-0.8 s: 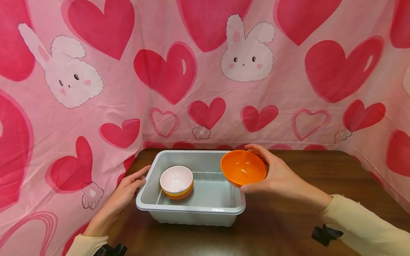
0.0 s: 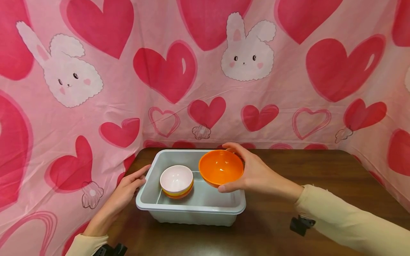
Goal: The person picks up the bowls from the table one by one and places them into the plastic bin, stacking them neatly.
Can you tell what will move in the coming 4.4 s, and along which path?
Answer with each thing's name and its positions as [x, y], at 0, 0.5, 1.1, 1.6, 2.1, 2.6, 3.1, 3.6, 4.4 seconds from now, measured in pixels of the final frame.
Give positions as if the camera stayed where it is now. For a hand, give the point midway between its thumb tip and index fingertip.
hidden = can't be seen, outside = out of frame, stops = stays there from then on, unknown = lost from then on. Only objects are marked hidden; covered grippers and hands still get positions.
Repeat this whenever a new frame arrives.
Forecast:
orange bowl: [221, 169] [209, 164] [195, 160] [186, 157] [180, 155] [175, 159] [175, 162] [174, 168] [174, 174]
right hand: [220, 167] [208, 162] [194, 157] [185, 154] [179, 152] [174, 157] [174, 160] [174, 167] [174, 174]

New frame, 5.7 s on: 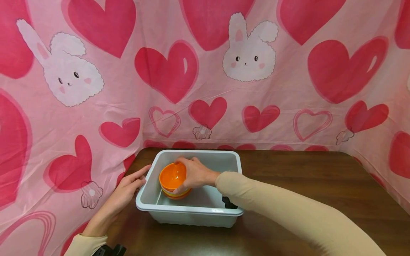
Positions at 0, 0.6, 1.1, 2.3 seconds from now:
right hand: [173, 178] [173, 180] [174, 180] [186, 186]

